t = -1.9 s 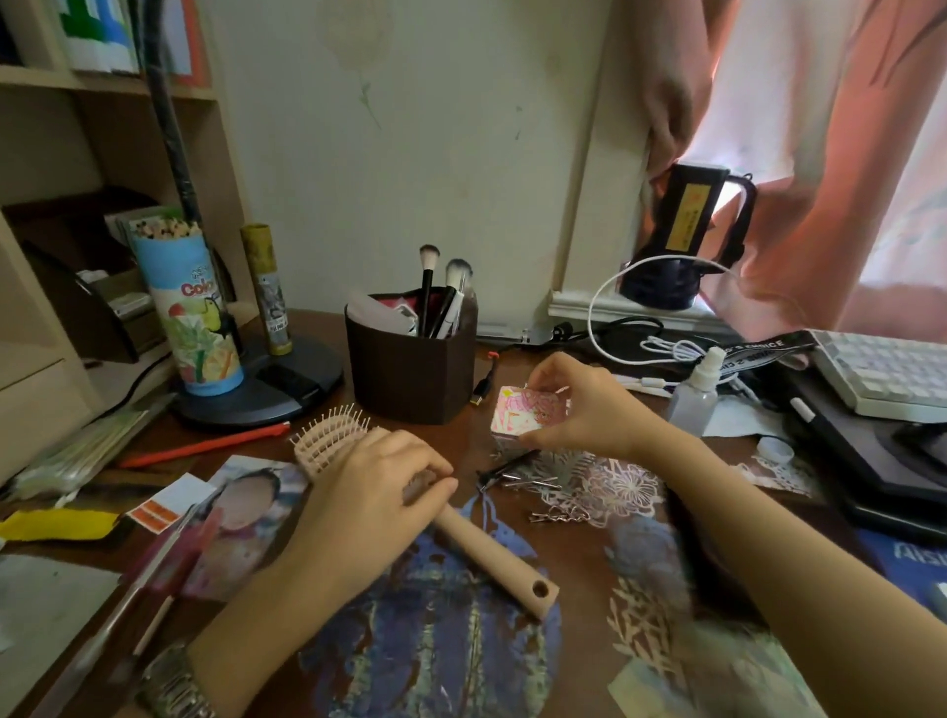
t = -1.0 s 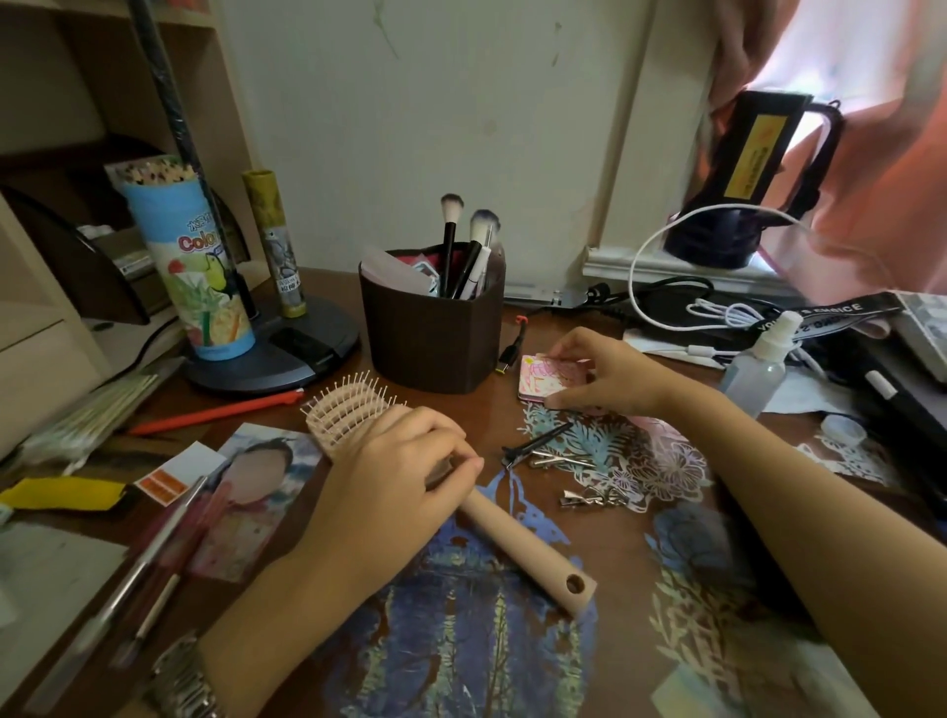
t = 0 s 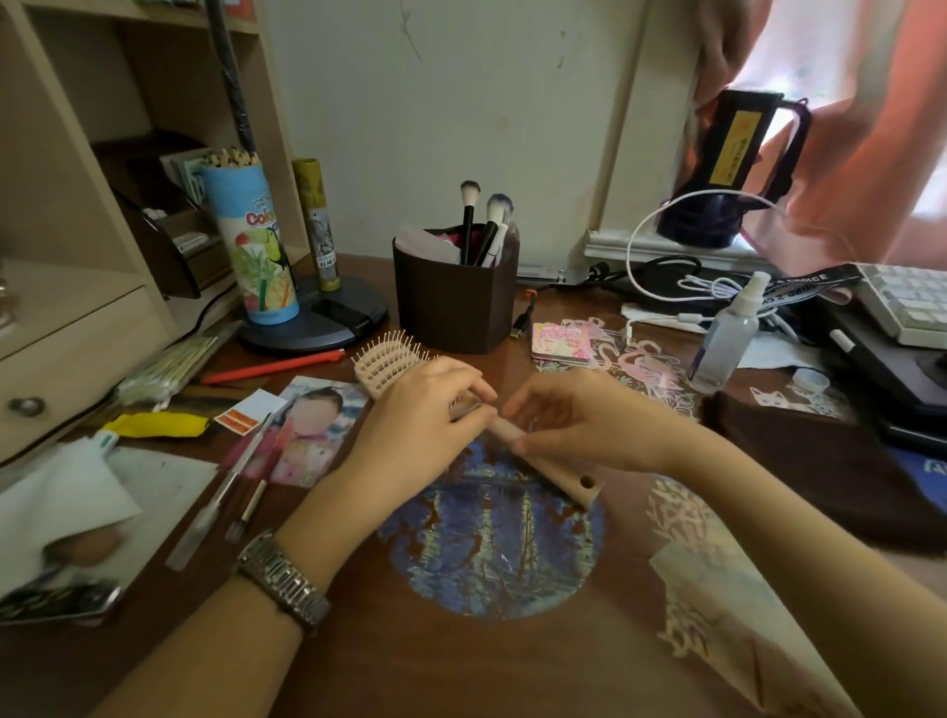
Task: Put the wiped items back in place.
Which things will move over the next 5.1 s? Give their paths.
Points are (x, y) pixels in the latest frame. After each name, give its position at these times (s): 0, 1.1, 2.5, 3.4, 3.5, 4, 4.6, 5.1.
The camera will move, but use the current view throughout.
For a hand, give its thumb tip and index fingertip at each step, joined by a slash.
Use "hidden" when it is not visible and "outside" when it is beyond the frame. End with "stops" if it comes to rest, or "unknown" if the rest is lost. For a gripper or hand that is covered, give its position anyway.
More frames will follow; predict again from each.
beige vented hairbrush: (468, 409) (450, 425) (398, 413) (382, 412) (383, 415) (390, 402) stops
left hand: (494, 405)/(497, 393) (424, 398)/(424, 376) (375, 543)/(396, 468) (338, 525)/(362, 464) (346, 490)/(371, 443) (503, 438)/(516, 412) (579, 442)/(584, 439) (582, 450)/(585, 440)
right hand: (511, 443)/(502, 420) (462, 435)/(465, 398) (439, 412)/(433, 377) (459, 417)/(442, 373) (492, 401)/(475, 369) (631, 389)/(617, 371) (598, 437)/(580, 410) (581, 434)/(579, 428)

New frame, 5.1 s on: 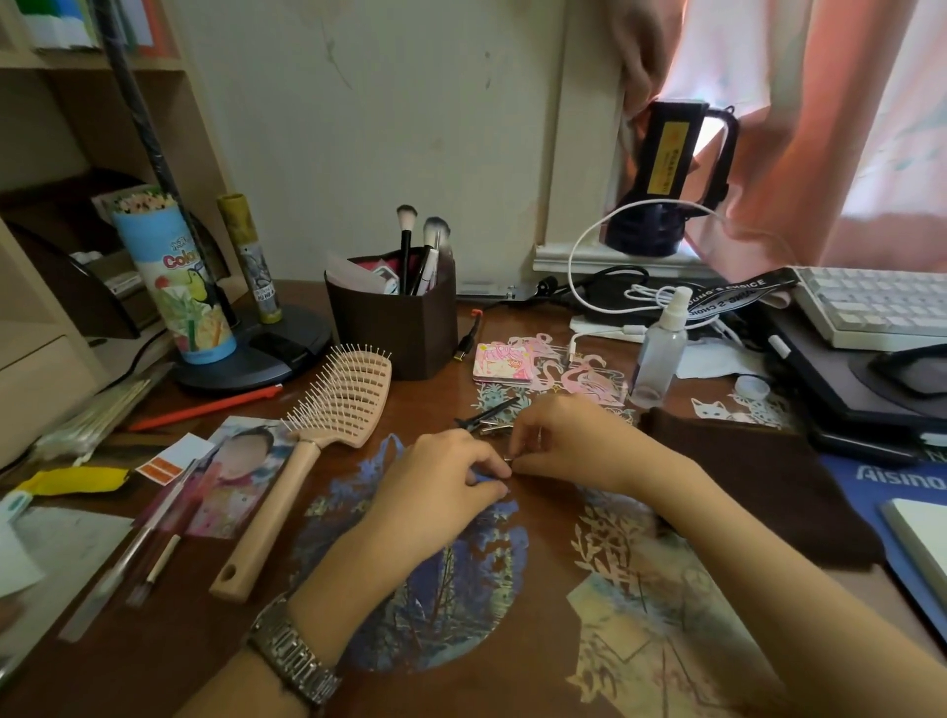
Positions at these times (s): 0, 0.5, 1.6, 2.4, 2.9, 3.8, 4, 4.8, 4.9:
gold heart-shaped hair clip: (516, 460) (516, 450) (440, 328) (402, 300) (407, 314) stops
left hand: (509, 479)/(515, 468) (517, 458)/(515, 458) (453, 442)/(451, 439) (438, 426)/(438, 418) (439, 428)/(438, 420) (444, 446)/(445, 443) stops
right hand: (511, 462)/(510, 456) (499, 430)/(498, 406) (447, 293)/(456, 297) (396, 273)/(403, 273) (399, 290)/(404, 286) (496, 422)/(495, 415) (495, 425)/(491, 417) (487, 410)/(481, 393) (485, 409)/(483, 400)

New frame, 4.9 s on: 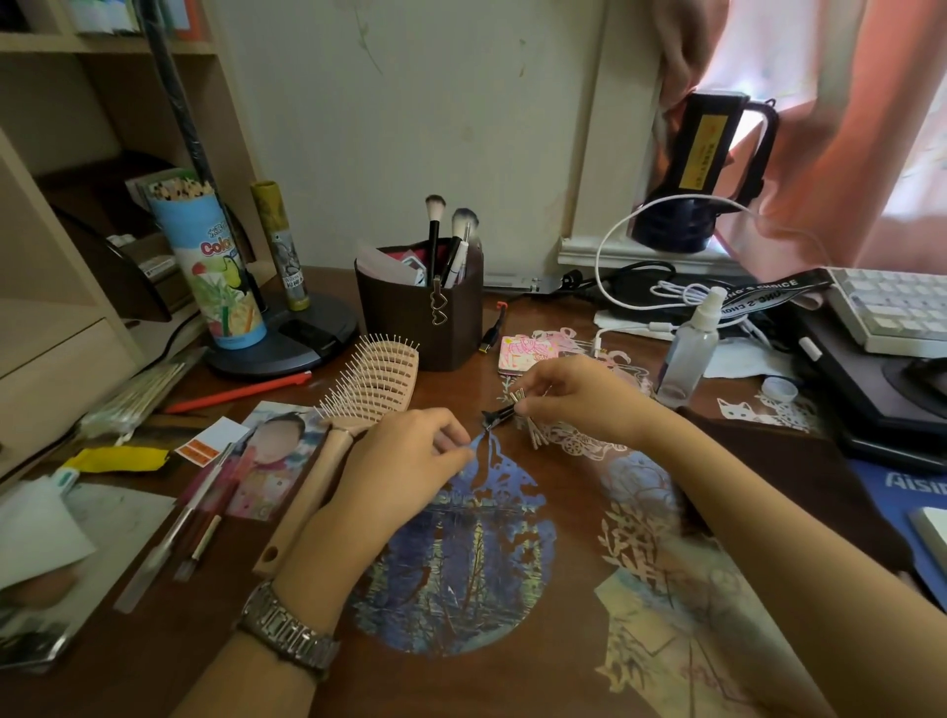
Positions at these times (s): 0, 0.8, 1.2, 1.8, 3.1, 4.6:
gold X-shaped hair clip: (530, 422) (480, 374) (436, 289) (412, 268) (416, 298) (417, 299)
long black hair clip: (502, 413) (502, 413) (502, 413) (502, 413) (502, 413) (517, 428)
left hand: (474, 445)/(471, 442) (475, 442)/(471, 439) (479, 439)/(475, 437) (478, 437)/(474, 434) (477, 440)/(476, 435) (504, 446)/(492, 442)
right hand: (514, 403)/(511, 394) (474, 349)/(477, 345) (435, 263)/(440, 261) (406, 234)/(412, 236) (418, 268)/(423, 249) (505, 404)/(508, 383)

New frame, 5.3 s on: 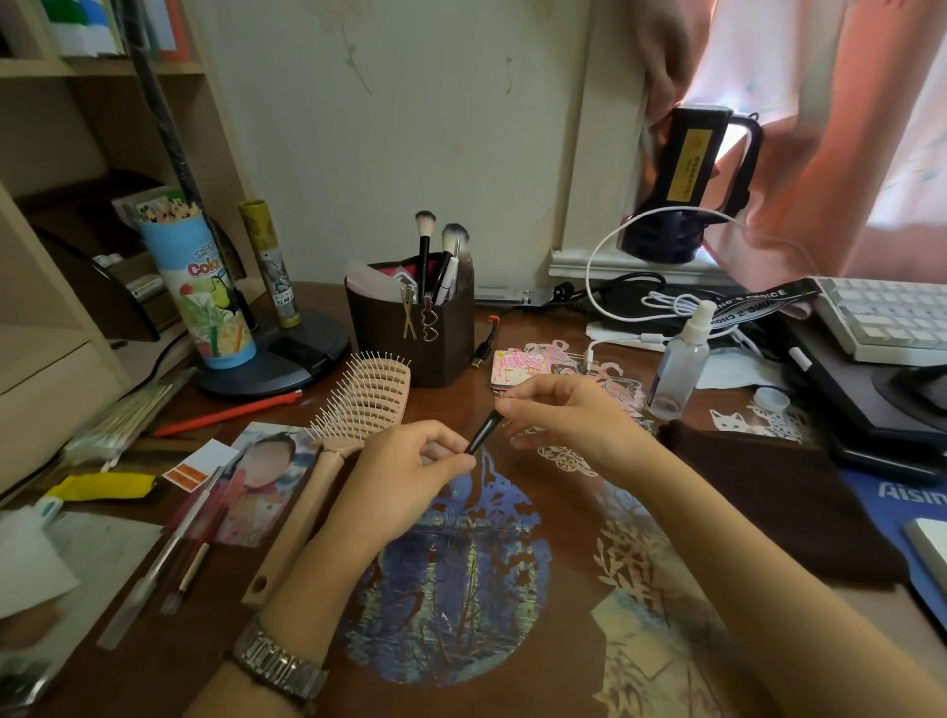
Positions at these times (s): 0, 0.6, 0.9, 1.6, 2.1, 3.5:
long black hair clip: (484, 432) (488, 435) (497, 425) (426, 292) (389, 275) (385, 300)
right hand: (498, 407)/(497, 410) (496, 407)/(507, 414) (510, 388)/(518, 392) (430, 253)/(439, 253) (382, 233)/(393, 228) (378, 288)/(384, 282)

